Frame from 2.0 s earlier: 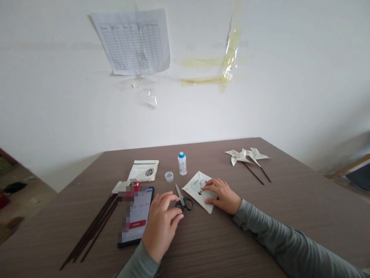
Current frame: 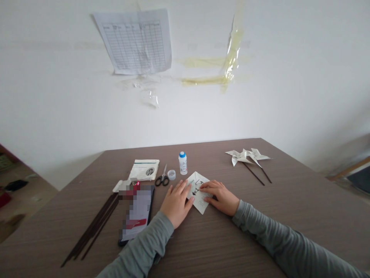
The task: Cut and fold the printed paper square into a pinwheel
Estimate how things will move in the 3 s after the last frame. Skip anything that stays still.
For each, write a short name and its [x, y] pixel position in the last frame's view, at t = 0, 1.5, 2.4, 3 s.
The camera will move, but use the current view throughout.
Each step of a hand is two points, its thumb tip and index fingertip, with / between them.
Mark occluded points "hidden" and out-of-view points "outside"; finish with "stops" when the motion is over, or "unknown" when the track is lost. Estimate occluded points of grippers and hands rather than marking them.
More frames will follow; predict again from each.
printed paper square: [198, 191] [190, 192] stops
glue bottle with blue top: [183, 163] [182, 163] [200, 164] [204, 168]
left hand: [189, 196]/[193, 187] [179, 205]/[182, 189] [181, 204]/[183, 189] [182, 205]/[185, 192]
right hand: [203, 198]/[196, 193] [192, 172]/[179, 167] [207, 173]/[194, 168] [211, 175]/[199, 171]

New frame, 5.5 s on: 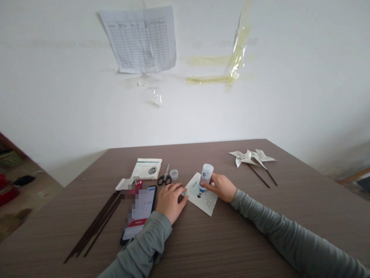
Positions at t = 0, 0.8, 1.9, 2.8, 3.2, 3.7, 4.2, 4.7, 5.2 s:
printed paper square: [203, 192] [203, 192] [203, 192] [203, 192] [203, 192] [202, 192] [201, 192] [200, 195] [196, 197]
glue bottle with blue top: [206, 177] hidden [212, 171] [214, 166] [213, 167] [214, 167] [214, 167] [205, 164] [183, 163]
left hand: [183, 196]/[187, 192] [183, 196]/[186, 192] [183, 197]/[186, 193] [183, 197]/[187, 192] [183, 196]/[186, 190] [182, 195]/[185, 190] [182, 198]/[185, 191] [180, 198]/[183, 191] [175, 198]/[180, 191]

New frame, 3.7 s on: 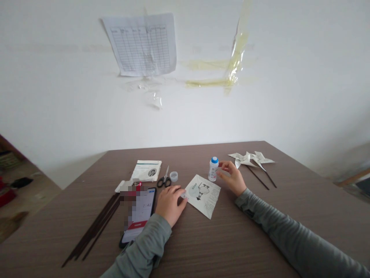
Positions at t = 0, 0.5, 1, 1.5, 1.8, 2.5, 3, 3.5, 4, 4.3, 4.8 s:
glue bottle with blue top: [213, 169] [213, 169] [205, 166] [183, 166] stops
left hand: [183, 198]/[186, 192] [183, 200]/[185, 193] [180, 200]/[183, 193] [175, 200]/[180, 193] [175, 201]/[180, 194] [178, 200]/[181, 193] [179, 199]/[182, 194] [183, 202]/[188, 195] stops
right hand: [214, 171]/[219, 170] [210, 175]/[213, 169] [200, 172]/[203, 166] [179, 172]/[181, 165] [179, 173]/[179, 164] [194, 178]/[191, 167] [204, 195]/[205, 198] [204, 199]/[204, 202] [205, 209]/[204, 205] [204, 210]/[204, 203] [206, 202]/[202, 202]

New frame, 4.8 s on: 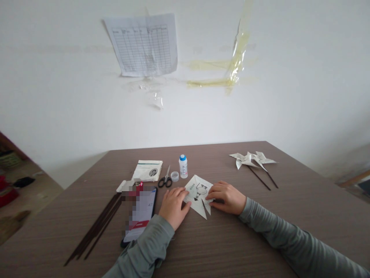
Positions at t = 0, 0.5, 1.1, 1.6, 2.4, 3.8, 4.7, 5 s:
left hand: [186, 202]/[190, 194] [185, 203]/[190, 194] [187, 204]/[192, 190] [187, 205]/[199, 196] [187, 206]/[201, 198] [187, 205]/[195, 190] [188, 205]/[200, 197] [188, 205]/[200, 197]

